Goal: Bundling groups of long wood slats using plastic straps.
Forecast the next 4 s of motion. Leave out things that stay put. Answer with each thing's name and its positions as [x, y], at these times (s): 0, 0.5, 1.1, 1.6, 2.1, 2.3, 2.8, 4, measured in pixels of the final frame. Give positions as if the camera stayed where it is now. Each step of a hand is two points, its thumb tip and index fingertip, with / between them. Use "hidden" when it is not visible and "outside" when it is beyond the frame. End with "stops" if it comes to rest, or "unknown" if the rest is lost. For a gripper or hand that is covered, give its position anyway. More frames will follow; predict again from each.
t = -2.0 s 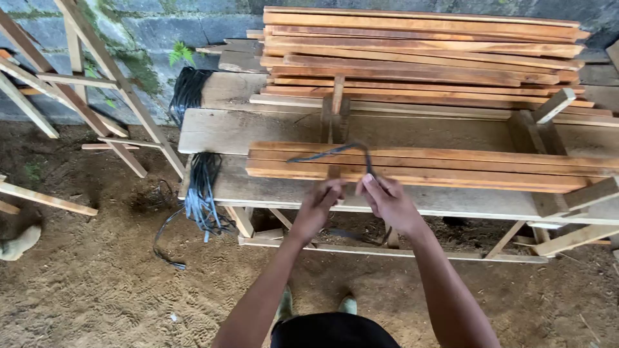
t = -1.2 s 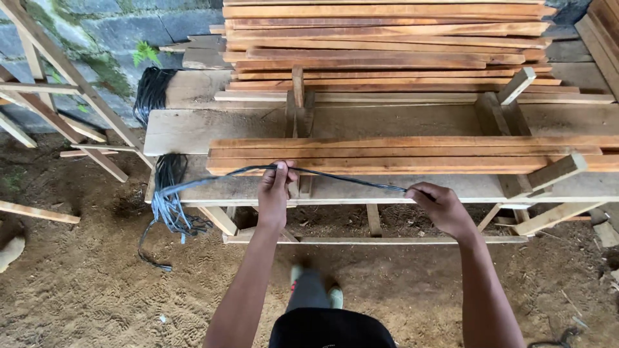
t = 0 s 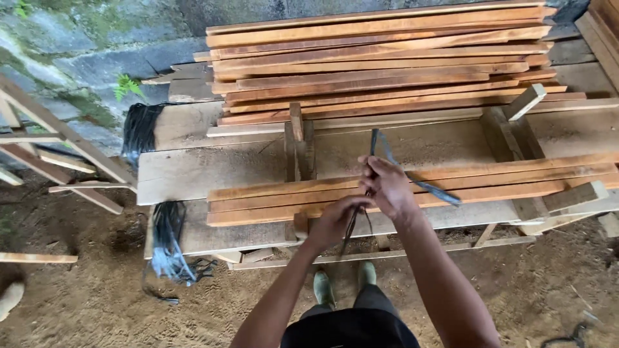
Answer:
black plastic strap: [372, 174] [372, 172] [372, 159] [382, 157] [431, 182] [431, 190] [435, 190] [421, 171]
left hand: [353, 199]/[367, 199] [363, 164]/[368, 175] [317, 161]/[327, 162] [307, 163]/[317, 162] [352, 171]/[359, 173] [335, 165]/[343, 166] [323, 168]/[330, 168] [363, 234]/[365, 224]
right hand: [374, 157]/[363, 158] [373, 174]/[377, 184] [412, 157]/[408, 158] [434, 153]/[434, 148] [368, 168]/[361, 164] [371, 172]/[362, 163] [371, 170]/[366, 166] [364, 175]/[358, 181]

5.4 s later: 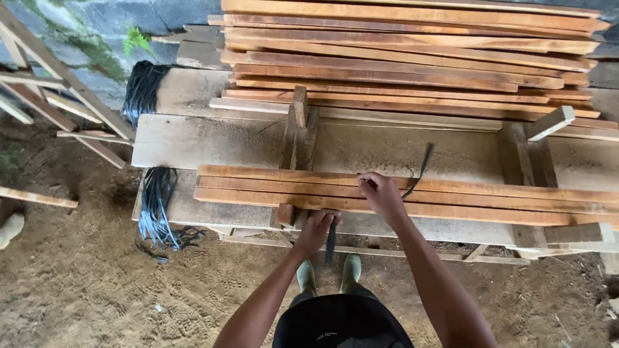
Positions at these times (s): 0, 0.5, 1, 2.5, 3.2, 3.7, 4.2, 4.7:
black plastic strap: [366, 182] [360, 175] [342, 173] [339, 173] [333, 179] stops
left hand: [330, 214]/[340, 216] [335, 218]/[341, 216] [343, 210]/[340, 209] [345, 154]/[336, 152] [341, 155]/[339, 154] [345, 169]/[341, 172] [341, 164]/[345, 172] [341, 166]/[342, 169]
right hand: [362, 182]/[358, 180] [379, 162]/[366, 162] [346, 159]/[344, 157] [349, 147]/[343, 154] [344, 156]/[342, 160] [347, 149]/[347, 158] [347, 152]/[349, 157] [343, 156]/[347, 162]

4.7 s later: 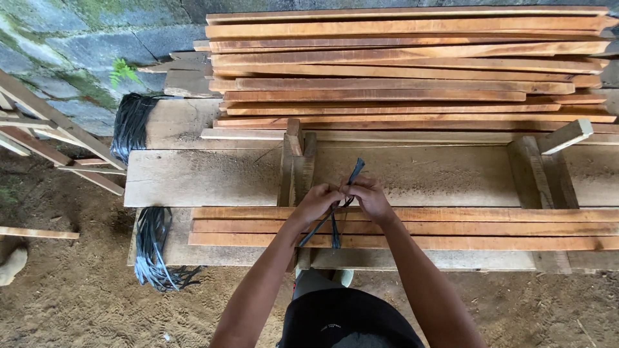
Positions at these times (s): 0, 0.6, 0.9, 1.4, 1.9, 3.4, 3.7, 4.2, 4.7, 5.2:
left hand: [341, 192]/[342, 194] [338, 194]/[340, 191] [328, 189]/[331, 187] [320, 180]/[320, 177] [333, 184]/[331, 180] [333, 181]/[340, 190] [339, 193]/[337, 192] [333, 195]/[326, 208] [340, 189]/[345, 190] [336, 178]/[339, 181]
right hand: [341, 187]/[347, 193] [340, 186]/[340, 191] [346, 187]/[341, 181] [371, 166]/[365, 166] [347, 175]/[348, 172] [344, 184]/[347, 190] [341, 186]/[352, 199] [339, 182]/[350, 200] [341, 182]/[338, 191] [341, 183]/[339, 183]

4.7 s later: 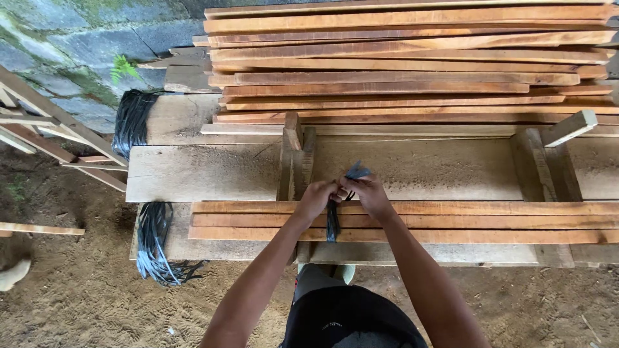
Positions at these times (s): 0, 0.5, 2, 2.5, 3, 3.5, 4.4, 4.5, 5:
black plastic strap: [333, 208] [332, 202] [338, 202] [339, 202] [340, 188] [340, 195] [337, 190] [337, 190] [337, 200]
left hand: [340, 184]/[345, 186] [336, 174]/[339, 176] [336, 176]/[339, 176] [339, 183]/[338, 183] [332, 177]/[335, 182] [333, 175]/[337, 181] [317, 166]/[329, 174] [317, 169]/[330, 176] [329, 210]/[336, 221]
right hand: [341, 177]/[338, 186] [340, 178]/[338, 177] [344, 179]/[348, 177] [338, 178]/[342, 180] [345, 161]/[348, 165] [340, 171]/[342, 169] [338, 166]/[343, 174] stops

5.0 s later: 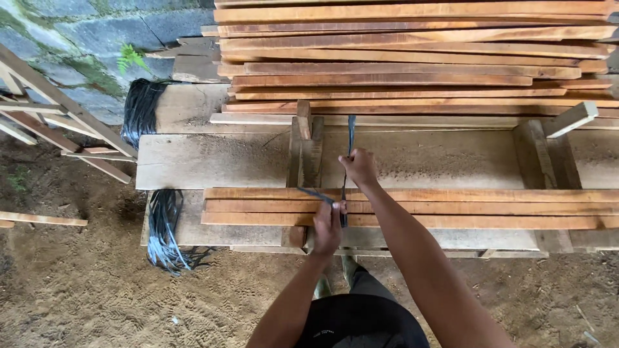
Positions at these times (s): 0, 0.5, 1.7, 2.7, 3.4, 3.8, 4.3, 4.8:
black plastic strap: [343, 193] [345, 196] [338, 191] [335, 202] [339, 197] [337, 207] [338, 198] [337, 205]
left hand: [336, 203]/[343, 213] [333, 197]/[345, 201] [329, 190]/[335, 209] [334, 205]/[342, 214] [337, 204]/[344, 219] [325, 202]/[340, 214] [324, 186]/[336, 201] [328, 204]/[338, 220]
right hand: [341, 158]/[352, 166] [347, 164]/[340, 167] [334, 143]/[337, 156] [332, 168]/[333, 174] [334, 154]/[336, 165] [332, 169]/[335, 177] [337, 160]/[338, 172] [334, 161]/[333, 171]

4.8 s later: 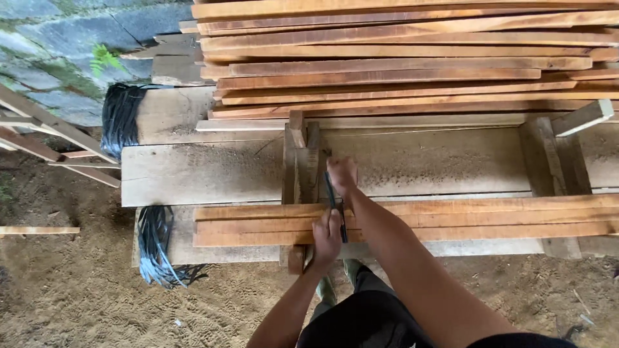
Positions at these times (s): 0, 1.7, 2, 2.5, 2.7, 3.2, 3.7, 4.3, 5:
black plastic strap: [339, 208] [335, 213] [336, 211] [339, 209] [339, 212] [335, 214] [337, 211] [340, 213] [339, 222]
left hand: [330, 210]/[340, 226] [327, 216]/[339, 226] [326, 211]/[339, 225] [333, 212]/[335, 203] [326, 213]/[338, 229] [324, 214]/[336, 229] [326, 209]/[336, 228] [334, 194]/[328, 193] [325, 173]/[328, 192]
right hand: [333, 160]/[332, 171] [334, 178]/[335, 183] [332, 172]/[334, 180] [330, 159]/[333, 169] [334, 163]/[335, 176] [334, 167]/[331, 178] [338, 161]/[335, 173] [358, 190]/[360, 204] [346, 222]/[336, 212]

